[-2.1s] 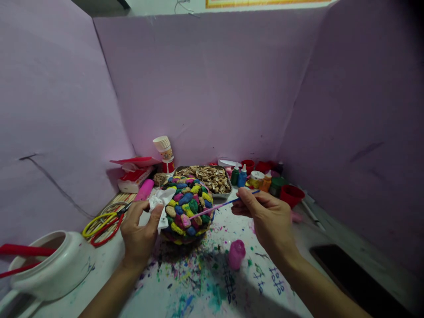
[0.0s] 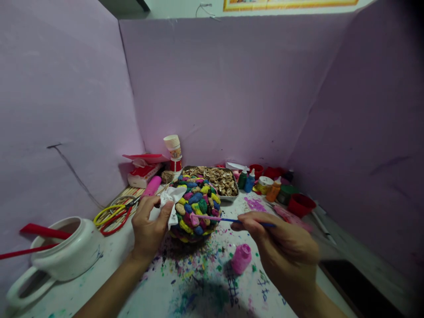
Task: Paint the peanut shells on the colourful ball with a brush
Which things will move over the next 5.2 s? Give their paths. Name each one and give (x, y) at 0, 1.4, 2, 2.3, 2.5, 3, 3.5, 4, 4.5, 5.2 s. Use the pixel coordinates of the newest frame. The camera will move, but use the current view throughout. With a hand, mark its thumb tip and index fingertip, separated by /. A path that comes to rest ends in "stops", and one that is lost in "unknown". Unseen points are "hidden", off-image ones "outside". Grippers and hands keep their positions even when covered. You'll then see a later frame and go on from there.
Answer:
blue-handled paintbrush: (232, 221) (237, 221) (237, 224) (238, 223) (238, 224) (229, 236) (222, 244) (228, 243) (232, 242) (235, 239)
right hand: (244, 222)/(239, 226) (249, 218)/(242, 224) (250, 219)/(243, 227) (250, 218)/(244, 227) (249, 221)/(243, 229) (240, 249)/(232, 248) (232, 268)/(222, 264) (239, 258)/(228, 259) (242, 253)/(234, 255) (245, 251)/(237, 252)

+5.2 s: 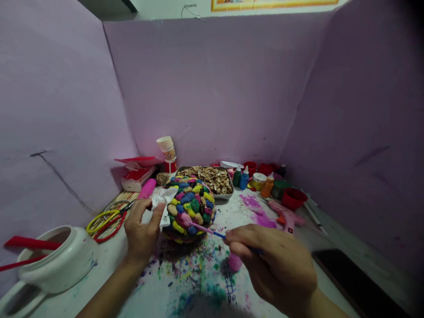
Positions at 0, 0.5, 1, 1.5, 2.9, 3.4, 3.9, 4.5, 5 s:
blue-handled paintbrush: (224, 237) (225, 236) (225, 232) (226, 226) (238, 235) stops
crumpled white tissue: (163, 201) (163, 201) (163, 200) (162, 201) (160, 203) (160, 202) (157, 202) (153, 200) (149, 201)
left hand: (160, 204)/(156, 207) (160, 204)/(156, 207) (160, 203)/(156, 207) (160, 203)/(156, 206) (161, 205)/(155, 206) (160, 203)/(155, 205) (159, 201)/(153, 203) (154, 199)/(150, 200) (154, 203)/(150, 200)
right hand: (232, 248)/(227, 250) (236, 245)/(230, 249) (238, 240)/(231, 245) (239, 227)/(233, 235) unknown

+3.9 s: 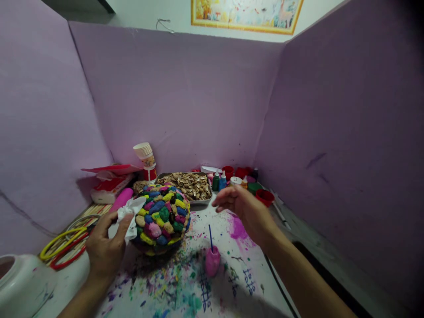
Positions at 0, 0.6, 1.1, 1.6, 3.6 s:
blue-handled paintbrush: (211, 240) (211, 240) (211, 240) (211, 240) (201, 209)
crumpled white tissue: (130, 215) (124, 213) (120, 215) hidden (116, 216)
right hand: (240, 185)/(218, 206) (209, 196)/(196, 212) (214, 191)/(197, 206) (220, 191)/(206, 205) (232, 196)/(223, 205)

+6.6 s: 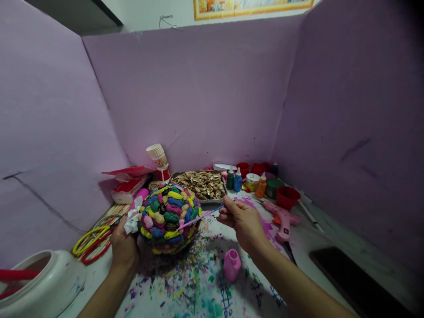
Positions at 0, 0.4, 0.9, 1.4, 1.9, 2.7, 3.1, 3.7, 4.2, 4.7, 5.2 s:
blue-handled paintbrush: (204, 216) (204, 220) (216, 206) (212, 211) (212, 210) (215, 219) (215, 236) (215, 231) (212, 239) (216, 231) (216, 230)
right hand: (219, 194)/(226, 206) (219, 195)/(228, 208) (242, 183)/(242, 194) (235, 194)/(232, 202) (237, 193)/(234, 201) (231, 208)/(229, 218) (221, 245)/(220, 247) (225, 237)/(223, 239) (224, 255)/(215, 252) (226, 244)/(219, 244) (226, 241)/(218, 240)

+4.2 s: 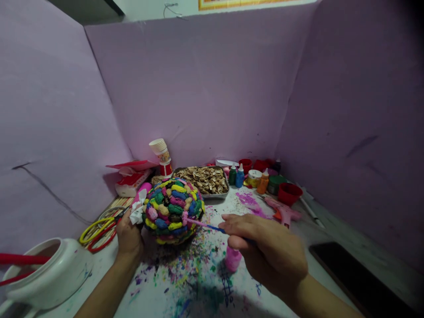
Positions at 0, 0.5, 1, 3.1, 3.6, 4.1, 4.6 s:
blue-handled paintbrush: (217, 229) (221, 221) (221, 220) (239, 217) (237, 220) (237, 221) (246, 216)
right hand: (230, 243)/(221, 241) (232, 233)/(224, 234) (231, 230)/(223, 230) (259, 210)/(252, 221) (252, 215)/(247, 224) (251, 216)/(247, 226) (265, 206)/(260, 218)

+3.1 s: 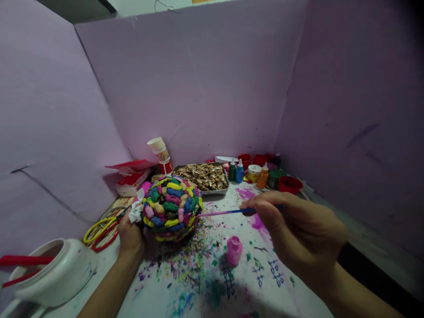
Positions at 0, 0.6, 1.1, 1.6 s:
right hand: (254, 204)/(248, 215) (248, 208)/(243, 218) (247, 210)/(243, 220) (261, 199)/(256, 211)

